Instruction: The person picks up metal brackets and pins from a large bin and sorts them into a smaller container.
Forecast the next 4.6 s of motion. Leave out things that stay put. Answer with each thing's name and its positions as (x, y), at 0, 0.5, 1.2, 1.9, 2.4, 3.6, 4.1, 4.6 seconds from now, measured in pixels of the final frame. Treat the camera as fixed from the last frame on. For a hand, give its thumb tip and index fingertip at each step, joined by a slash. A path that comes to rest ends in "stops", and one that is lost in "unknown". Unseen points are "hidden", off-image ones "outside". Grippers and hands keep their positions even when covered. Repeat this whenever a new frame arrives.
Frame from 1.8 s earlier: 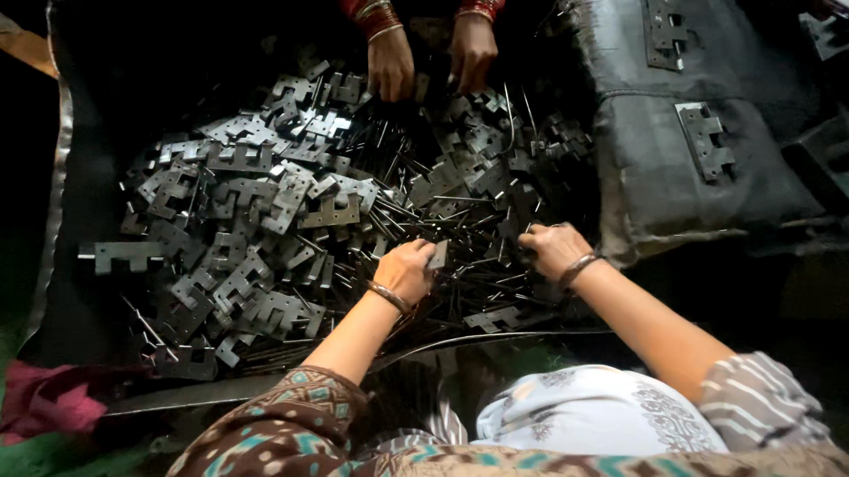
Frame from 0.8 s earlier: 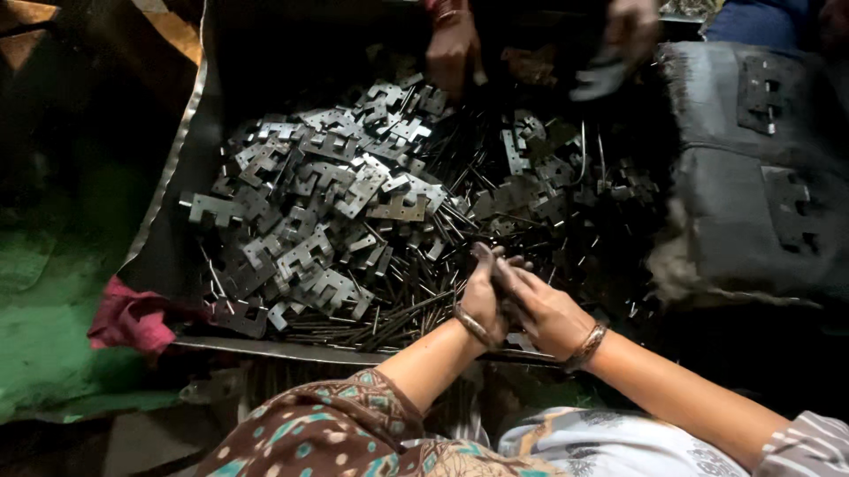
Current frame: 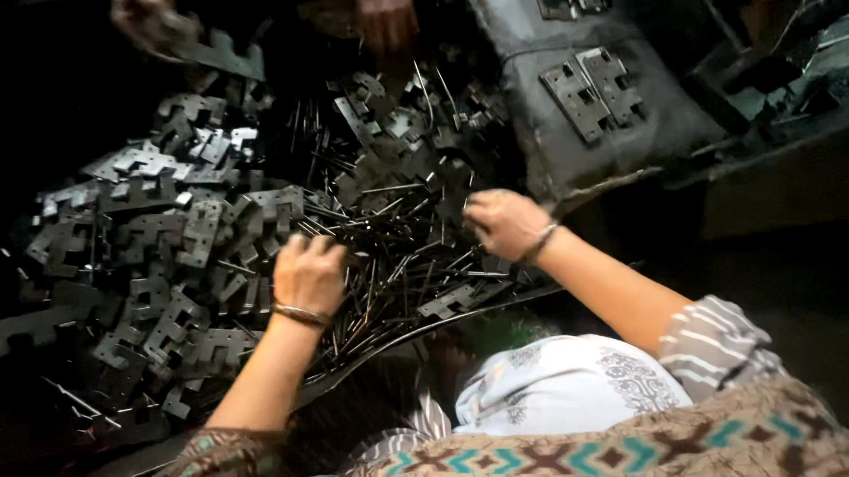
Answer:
notched steel hinge leaf: hidden (257, 275) (366, 320) (344, 308) (405, 245) (559, 112) hidden hidden
notched steel hinge leaf: hidden hidden (503, 244) (430, 248) (415, 248) (565, 110) hidden hidden
notched steel hinge leaf: hidden hidden hidden hidden hidden (242, 324) (335, 310) (257, 286)
left hand: (330, 258)/(338, 252) (285, 307)/(258, 239) (347, 319)/(352, 312) (313, 296)/(335, 275) (374, 287)/(362, 261) (262, 312)/(262, 283) (333, 317)/(328, 310) (302, 267)/(306, 256)
right hand: (472, 227)/(468, 212) (492, 280)/(487, 243) (511, 263)/(501, 248) (443, 254)/(439, 254) (413, 265)/(396, 243) (481, 283)/(460, 249) (490, 236)/(476, 203) (476, 228)/(475, 204)

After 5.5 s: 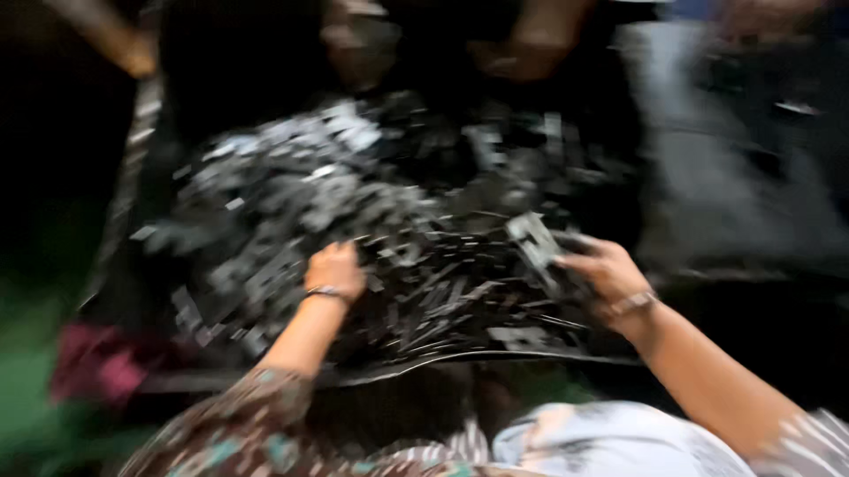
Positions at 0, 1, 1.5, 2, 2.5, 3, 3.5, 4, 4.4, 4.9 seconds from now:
notched steel hinge leaf: (536, 248) (713, 189) hidden hidden hidden hidden hidden hidden hidden hidden
notched steel hinge leaf: hidden (410, 269) (416, 283) (398, 300) (416, 292) (437, 275) (459, 259) (550, 259) (775, 167) (747, 195)
notched steel hinge leaf: hidden hidden hidden (544, 290) (521, 307) (498, 282) (472, 254) (553, 261) (781, 169) (753, 194)
left hand: (359, 269)/(351, 247) (400, 272)/(405, 248) (403, 304)/(408, 275) (399, 315)/(396, 290) (443, 310)/(447, 276) (491, 286)/(503, 272) (481, 287)/(487, 256) (352, 277)/(351, 268) (428, 302)/(442, 273) (384, 263)/(376, 221)
right hand: (564, 257)/(552, 239) (560, 333)/(549, 310) (574, 322)/(566, 293) (564, 282)/(553, 271) (532, 286)/(529, 271) (474, 305)/(445, 302) (505, 278)/(484, 245) (573, 261)/(563, 237) (750, 193)/(758, 143) (525, 301)/(529, 255)

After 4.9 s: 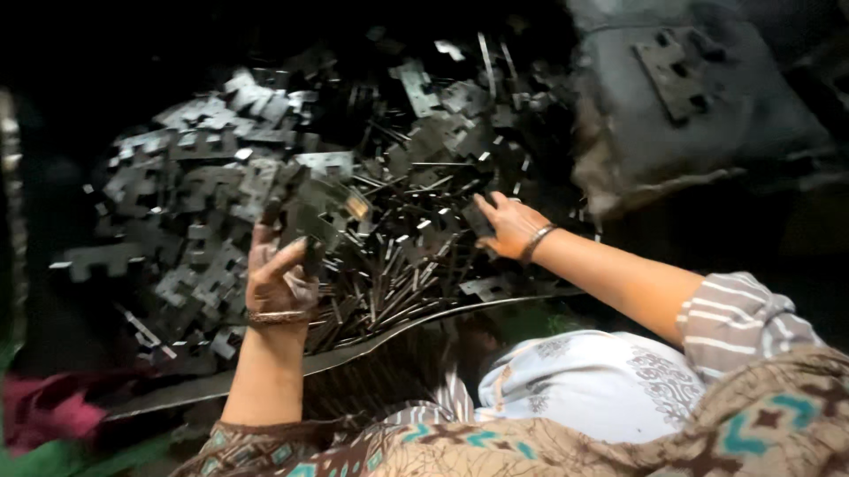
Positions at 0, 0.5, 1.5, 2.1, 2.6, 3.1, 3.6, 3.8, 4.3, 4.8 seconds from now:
notched steel hinge leaf: (322, 212) (391, 236) (420, 238) (734, 57) (693, 88) (693, 88) hidden hidden hidden hidden
notched steel hinge leaf: hidden hidden hidden (409, 247) (376, 261) (373, 294) (289, 251) (400, 264) (301, 249) (410, 255)
notched steel hinge leaf: hidden hidden hidden hidden hidden hidden (496, 254) (463, 235) (466, 226) (441, 205)
left hand: (304, 250)/(286, 204) (386, 241)/(374, 237) (369, 210)/(416, 208) (416, 257)/(401, 237) (388, 269)/(384, 251) (371, 297)/(353, 276) (314, 252)/(314, 232) (397, 268)/(384, 263) (325, 252)/(320, 236) (366, 229)/(400, 214)
right hand: (480, 245)/(475, 196) (486, 236)/(482, 200) (457, 263)/(448, 242) (730, 58)/(740, 22) (565, 244)/(588, 227) (604, 242)/(608, 231) (519, 265)/(494, 231) (480, 255)/(462, 217) (462, 232)/(454, 213) (447, 230)/(430, 176)

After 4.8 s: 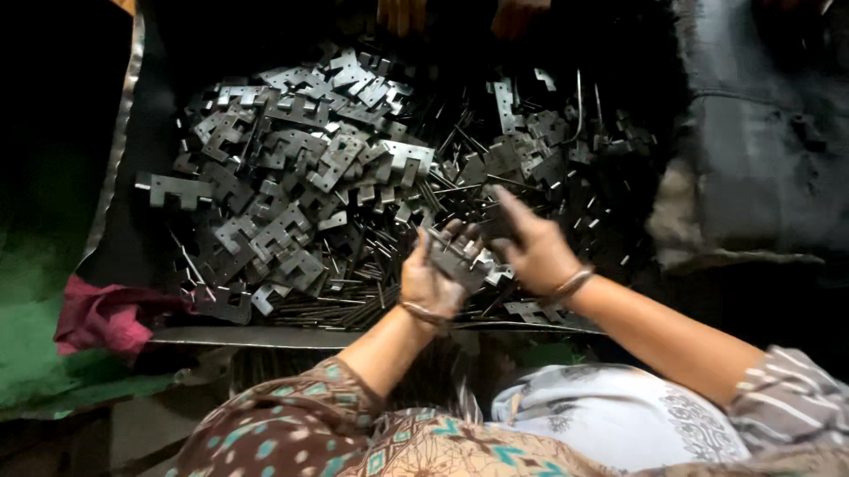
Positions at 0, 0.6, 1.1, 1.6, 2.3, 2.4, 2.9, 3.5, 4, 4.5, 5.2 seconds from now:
notched steel hinge leaf: (455, 262) (781, 109) (760, 163) (760, 163) hidden hidden hidden hidden hidden hidden hidden
notched steel hinge leaf: (499, 223) (788, 110) (769, 164) (769, 164) hidden hidden hidden hidden hidden hidden hidden
notched steel hinge leaf: hidden hidden hidden hidden (446, 233) (448, 226) (363, 208) (506, 239) (795, 127) (744, 159) hidden
dark steel hinge leaf: hidden hidden (497, 263) (499, 256) (533, 260) (527, 259) (519, 242) (513, 245) (804, 129) (753, 160) hidden
shiny steel hinge leaf: (494, 269) (494, 269) (494, 269) (494, 269) (494, 269) (494, 269) (494, 269) (494, 269) (494, 269) (461, 254) (485, 281)
notched steel hinge leaf: hidden hidden hidden hidden hidden hidden hidden hidden hidden (406, 243) (433, 251)
left hand: (421, 227)/(456, 222) (412, 232)/(408, 205) (410, 230)/(413, 217) (417, 246)/(413, 230) (433, 232)/(428, 228) (434, 232)/(430, 225) (399, 213)/(406, 205) (397, 246)/(374, 226) (325, 211)/(336, 187) (375, 230)/(378, 209) (418, 258)/(422, 239)
right hand: (500, 247)/(497, 193) (753, 160)/(795, 100) (487, 285)/(493, 249) (501, 267)/(493, 251) (535, 273)/(532, 246) (533, 275)/(531, 245) (522, 256)/(516, 229) (525, 252)/(515, 222) (760, 174)/(804, 111) (484, 301)/(465, 261) (498, 297)/(479, 257)

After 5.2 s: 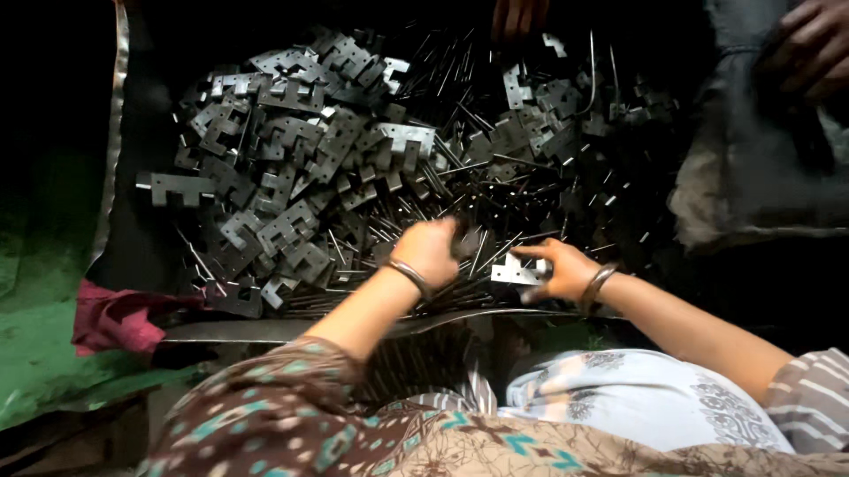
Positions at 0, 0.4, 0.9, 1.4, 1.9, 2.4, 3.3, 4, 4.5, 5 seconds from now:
shiny steel hinge leaf: (519, 272) (553, 257) (494, 245) (845, 104) outside hidden hidden hidden hidden hidden
notched steel hinge leaf: (464, 241) (427, 247) (484, 245) (839, 103) outside hidden hidden hidden hidden hidden
notched steel hinge leaf: hidden hidden (407, 255) (428, 252) (508, 265) (381, 195) (487, 239) (569, 219) outside hidden
notched steel hinge leaf: hidden hidden hidden hidden hidden hidden hidden hidden (490, 233) (467, 217)
left hand: (449, 248)/(453, 229) (411, 260)/(418, 240) (462, 220)/(494, 213) (421, 269)/(412, 233) (482, 271)/(488, 264) (389, 212)/(396, 165) (451, 192)/(504, 204) (435, 156)/(423, 132) (480, 237)/(481, 218) (474, 232)/(479, 207)
right hand: (533, 289)/(513, 247) (546, 273)/(537, 259) (506, 252)/(497, 208) (811, 132)/(827, 91) (599, 223)/(583, 193) (578, 234)/(574, 211) (509, 261)/(496, 216) (581, 237)/(560, 206) outside (547, 243)/(529, 228)

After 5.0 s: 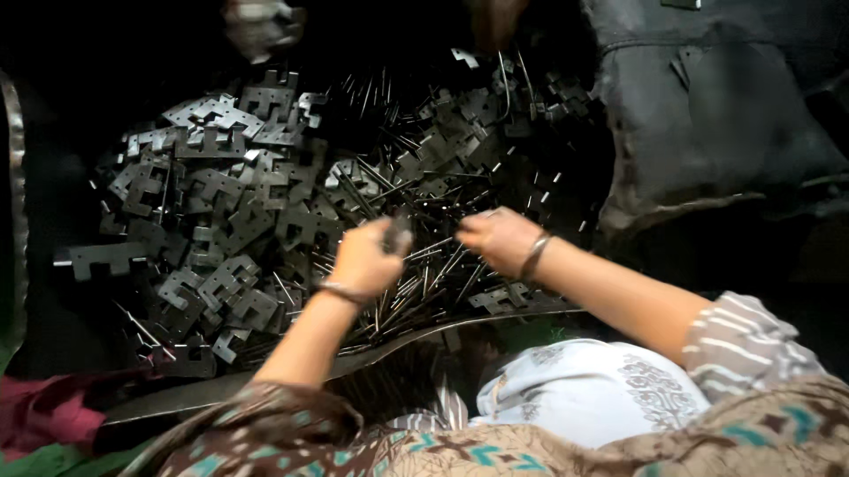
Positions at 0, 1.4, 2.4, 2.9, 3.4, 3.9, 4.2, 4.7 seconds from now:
notched steel hinge leaf: (397, 235) outside hidden hidden hidden hidden hidden hidden
notched steel hinge leaf: hidden (371, 292) (352, 261) (331, 266) (350, 284) (462, 199) (751, 40) (692, 92)
notched steel hinge leaf: hidden hidden hidden (534, 245) (477, 213) (469, 200) (758, 38) (700, 91)
left hand: (406, 248)/(407, 223) (367, 303)/(370, 273) (365, 256)/(372, 253) (348, 249)/(354, 240) (365, 273)/(382, 242) (418, 221)/(413, 204) (319, 199)/(275, 169) (319, 210)/(307, 186)
right hand: (480, 248)/(459, 236) outside (627, 246)/(640, 225) (535, 246)/(521, 218) (475, 200)/(468, 173) (495, 198)/(478, 170) (732, 72)/(751, 41) (459, 273)/(422, 253)

